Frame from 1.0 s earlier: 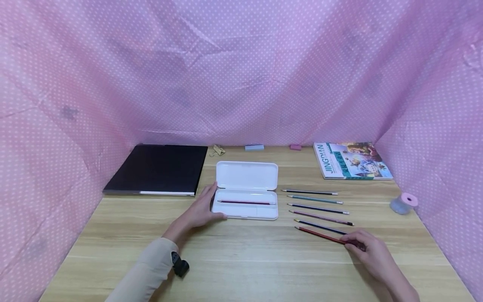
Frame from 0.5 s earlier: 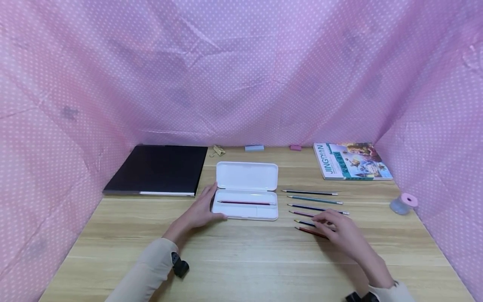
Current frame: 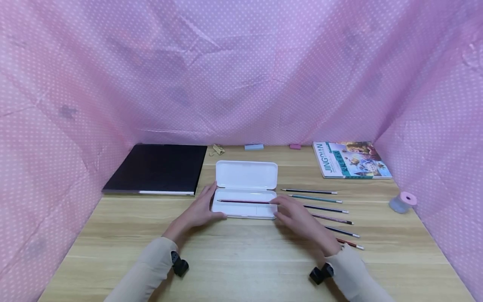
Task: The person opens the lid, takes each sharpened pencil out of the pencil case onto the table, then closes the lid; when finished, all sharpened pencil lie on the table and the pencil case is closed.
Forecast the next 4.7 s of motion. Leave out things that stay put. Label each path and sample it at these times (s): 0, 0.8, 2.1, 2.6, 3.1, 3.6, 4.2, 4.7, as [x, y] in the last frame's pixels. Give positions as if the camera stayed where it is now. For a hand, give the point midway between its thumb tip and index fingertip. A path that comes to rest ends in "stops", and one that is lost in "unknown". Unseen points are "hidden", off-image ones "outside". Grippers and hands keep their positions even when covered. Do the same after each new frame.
pink striped pencil: [246, 201] [246, 202] [276, 207] [304, 230] [324, 247] [328, 250] [328, 252] [313, 247]
right hand: [270, 210] [254, 205] [287, 212] [313, 235] [335, 253] [340, 255] [338, 254] [308, 227]

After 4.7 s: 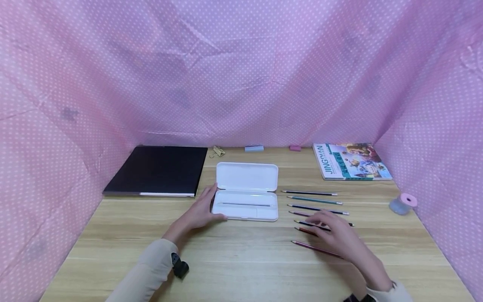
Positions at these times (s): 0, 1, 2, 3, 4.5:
dark navy striped pencil: [248, 205] [247, 204] [251, 202] [305, 244] [326, 266]
right hand: [308, 228] [256, 207] [260, 205] [316, 250] [336, 273]

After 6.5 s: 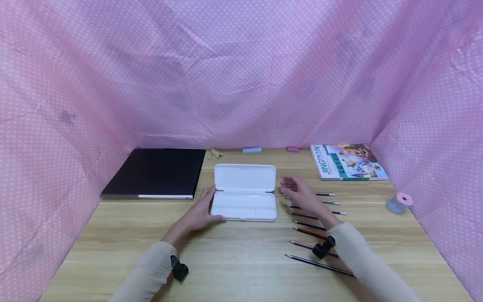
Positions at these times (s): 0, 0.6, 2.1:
right hand: [280, 184] [274, 172] [271, 201]

